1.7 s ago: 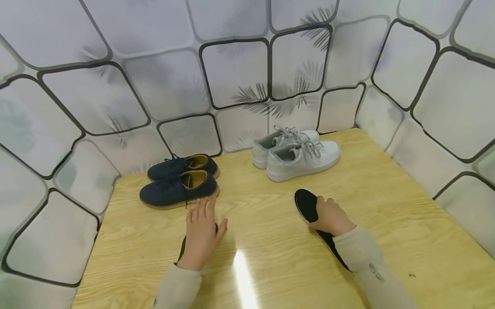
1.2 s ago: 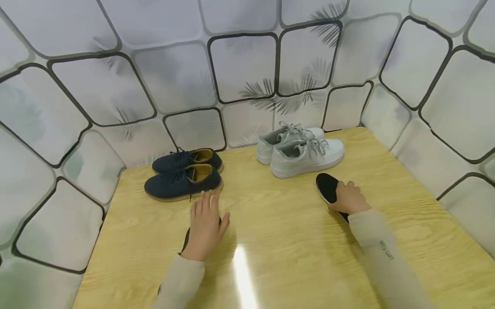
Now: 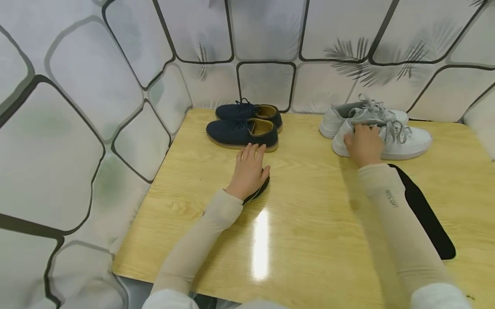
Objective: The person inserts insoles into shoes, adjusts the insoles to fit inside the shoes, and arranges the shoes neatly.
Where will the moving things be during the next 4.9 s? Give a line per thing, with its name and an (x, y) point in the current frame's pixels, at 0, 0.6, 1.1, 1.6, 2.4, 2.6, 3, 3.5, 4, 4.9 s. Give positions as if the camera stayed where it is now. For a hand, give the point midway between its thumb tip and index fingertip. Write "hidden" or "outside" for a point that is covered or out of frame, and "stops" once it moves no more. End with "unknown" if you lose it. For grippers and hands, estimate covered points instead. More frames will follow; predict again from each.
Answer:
white sneaker: (386, 141) (385, 145) (376, 155) (352, 171) (342, 178) (344, 180) (348, 188) (351, 192) (353, 193) (357, 195)
left hand: (267, 156) (281, 162) (291, 164) (317, 169) (333, 175) (334, 179) (341, 190) (354, 189) (358, 187) (359, 187)
right hand: (349, 131) (348, 142) (341, 165) (334, 191) (356, 178) (358, 179) (361, 184) (358, 189) (361, 185) (412, 217)

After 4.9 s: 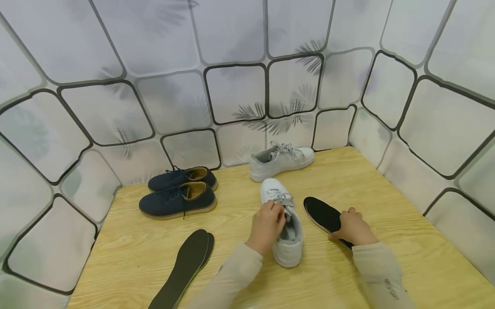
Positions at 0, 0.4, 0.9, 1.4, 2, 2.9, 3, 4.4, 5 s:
black insole with white underside: (336, 225) (334, 224) (333, 218) (326, 219) (340, 234) (325, 240) (322, 239) hidden (292, 242)
left hand: (282, 214) (282, 214) (281, 213) (282, 212) (281, 209) (283, 206) (282, 204) (287, 205) (282, 203)
right hand: (334, 228) (332, 223) (331, 218) (321, 195) (319, 223) (309, 229) (307, 227) unknown

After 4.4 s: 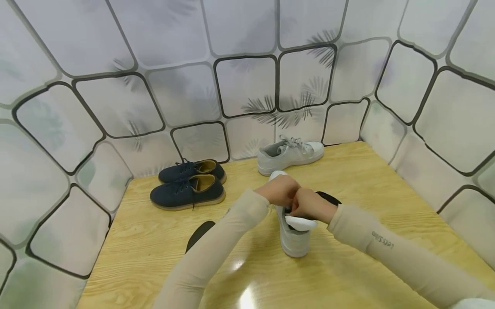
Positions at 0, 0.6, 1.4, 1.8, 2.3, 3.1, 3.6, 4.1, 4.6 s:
black insole with white underside: hidden (300, 237) (296, 232) (292, 230) (292, 214) (290, 217) (287, 216) (290, 215) (292, 215)

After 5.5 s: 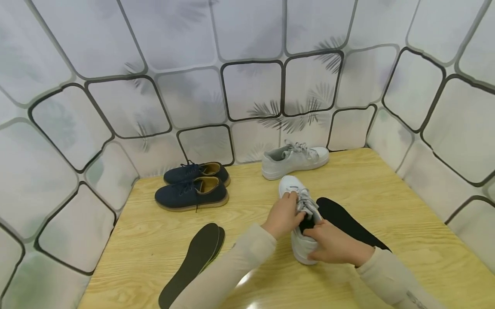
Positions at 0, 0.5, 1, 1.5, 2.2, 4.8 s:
white sneaker: (302, 219) (307, 217) (309, 216) (309, 216) (310, 214) (306, 197)
white sneaker: (295, 160) (295, 160) (295, 160) (280, 168) (265, 182) (278, 218)
black insole with white underside: (351, 226) (351, 226) (351, 226) (351, 226) (351, 226) (341, 216)
left hand: (301, 206) (283, 184) (271, 166) (266, 179) (271, 204) (277, 203)
right hand: (306, 246) (315, 248) (313, 245) (313, 244) (313, 240) (341, 228)

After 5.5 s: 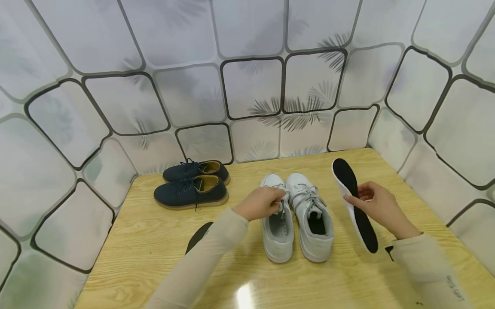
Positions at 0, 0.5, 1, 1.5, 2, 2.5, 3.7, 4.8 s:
black insole with white underside: (355, 205) (324, 237) (293, 235) (290, 244) (293, 251) (285, 234) (279, 231) (275, 227)
right hand: (348, 196) (302, 224) (283, 219) (275, 222) (280, 235) (280, 221) (279, 224) (277, 230)

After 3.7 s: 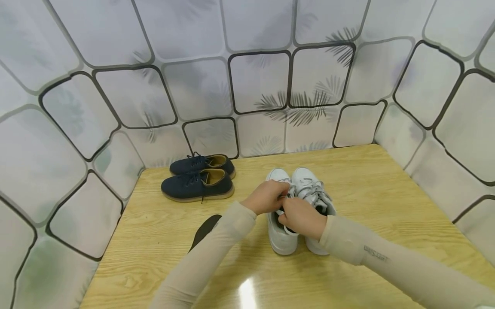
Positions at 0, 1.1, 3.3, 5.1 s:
white sneaker: (314, 196) (314, 196) (312, 207) (327, 200)
white sneaker: (278, 215) (277, 216) (281, 210) (294, 204)
black insole with white underside: (285, 224) (278, 221) (292, 210) (292, 210)
left hand: (283, 197) (284, 199) (271, 208) unknown
right hand: (285, 218) (283, 224) (328, 208) (343, 205)

